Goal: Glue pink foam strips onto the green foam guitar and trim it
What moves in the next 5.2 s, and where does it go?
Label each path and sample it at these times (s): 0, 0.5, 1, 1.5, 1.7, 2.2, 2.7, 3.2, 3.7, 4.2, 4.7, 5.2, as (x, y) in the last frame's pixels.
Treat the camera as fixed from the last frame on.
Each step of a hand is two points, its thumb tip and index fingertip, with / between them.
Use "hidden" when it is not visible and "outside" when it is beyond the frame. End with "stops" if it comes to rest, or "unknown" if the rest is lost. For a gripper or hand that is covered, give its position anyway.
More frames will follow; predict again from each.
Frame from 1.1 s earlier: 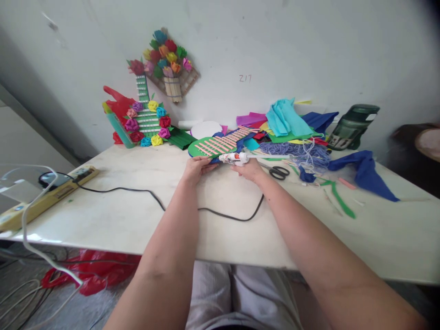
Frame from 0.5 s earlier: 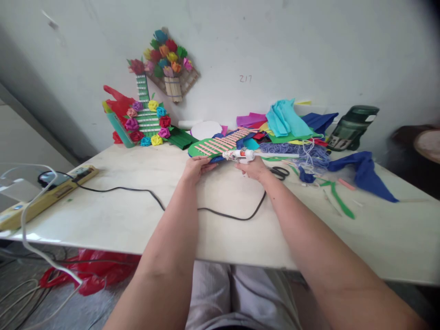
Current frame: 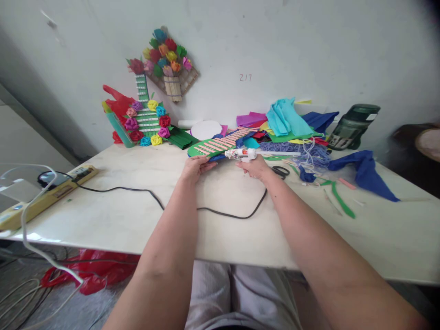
green foam guitar with pink strips: (219, 144) (219, 145) (219, 144) (220, 144) (219, 144) (219, 144) (235, 139) (235, 148) (234, 144) (231, 147) (232, 146) (240, 147)
white hot glue gun: (243, 154) (239, 155) (241, 154) (246, 149) (246, 150) (245, 149) (255, 143) (250, 147) (249, 146) (252, 147) (255, 145) (261, 141)
right hand: (237, 164)/(240, 166) (235, 166)/(238, 166) (237, 165)/(241, 166) (238, 161)/(244, 162) (238, 160)/(243, 162) (238, 160)/(242, 161) (241, 150)/(246, 157) (237, 154)/(242, 159) (237, 155)/(242, 160) (240, 154)/(245, 159) (242, 152)/(247, 158) (247, 149)/(251, 155)

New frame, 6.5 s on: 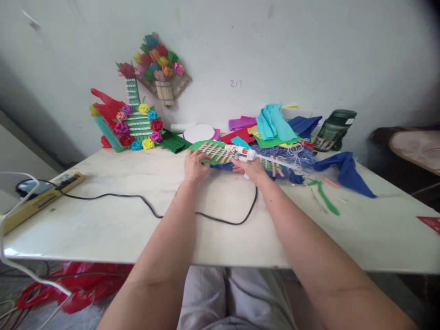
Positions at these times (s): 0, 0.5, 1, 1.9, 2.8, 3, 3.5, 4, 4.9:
white hot glue gun: (241, 152) (239, 154) (238, 155) (237, 158) (235, 162) (234, 163) (238, 161) (238, 162) (244, 157)
right hand: (231, 160)/(233, 158) (230, 162)/(231, 161) (230, 163)/(232, 161) (232, 170)/(234, 169) (231, 174)/(235, 173) (231, 174)/(236, 173) (234, 172)/(238, 172) (237, 170)/(240, 167) (239, 170)/(242, 169)

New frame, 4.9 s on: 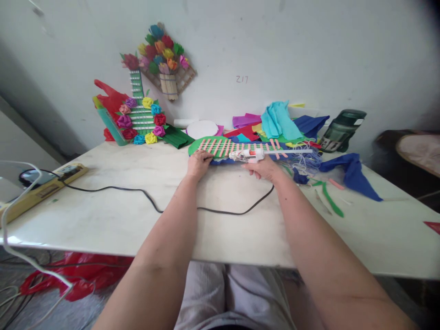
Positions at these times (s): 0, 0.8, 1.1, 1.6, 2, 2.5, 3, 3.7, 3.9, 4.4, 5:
white hot glue gun: (248, 155) (243, 159) (241, 158) (237, 160) (234, 165) (243, 160) (240, 161) (237, 159) (244, 156) (242, 159) (235, 164)
right hand: (243, 167)/(246, 167) (239, 171)/(244, 173) (237, 169)/(240, 170) (234, 169)/(235, 164) (236, 168)/(240, 169) (242, 167)/(245, 166) (239, 169)/(240, 167) (236, 167)/(237, 163) (242, 165)/(240, 161) (241, 168)/(240, 163) (237, 168)/(240, 168)

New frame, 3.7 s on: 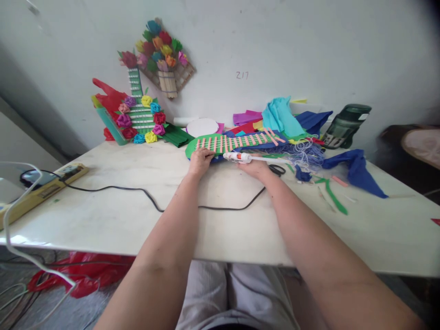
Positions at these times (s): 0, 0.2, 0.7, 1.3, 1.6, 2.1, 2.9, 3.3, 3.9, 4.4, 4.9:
left hand: (212, 155)/(216, 155) (212, 155)/(216, 155) (212, 155)/(216, 155) (213, 157)/(218, 157) (212, 157)/(217, 156) (212, 156)/(217, 156) (209, 158)/(217, 160) (213, 161)/(217, 161) (215, 160)/(217, 163) (214, 159)/(217, 162) (211, 156)/(215, 159)

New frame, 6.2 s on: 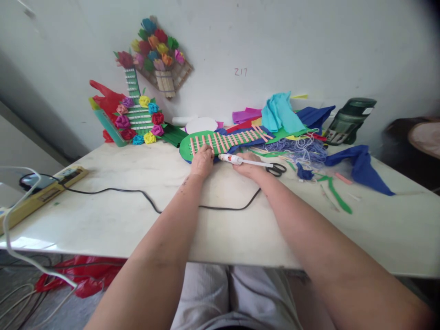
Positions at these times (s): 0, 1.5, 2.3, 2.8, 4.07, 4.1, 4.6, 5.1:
left hand: (211, 157)/(214, 157) (211, 155)/(214, 157) (214, 161)/(199, 148) (211, 159)/(198, 149) (207, 158)/(203, 149) stops

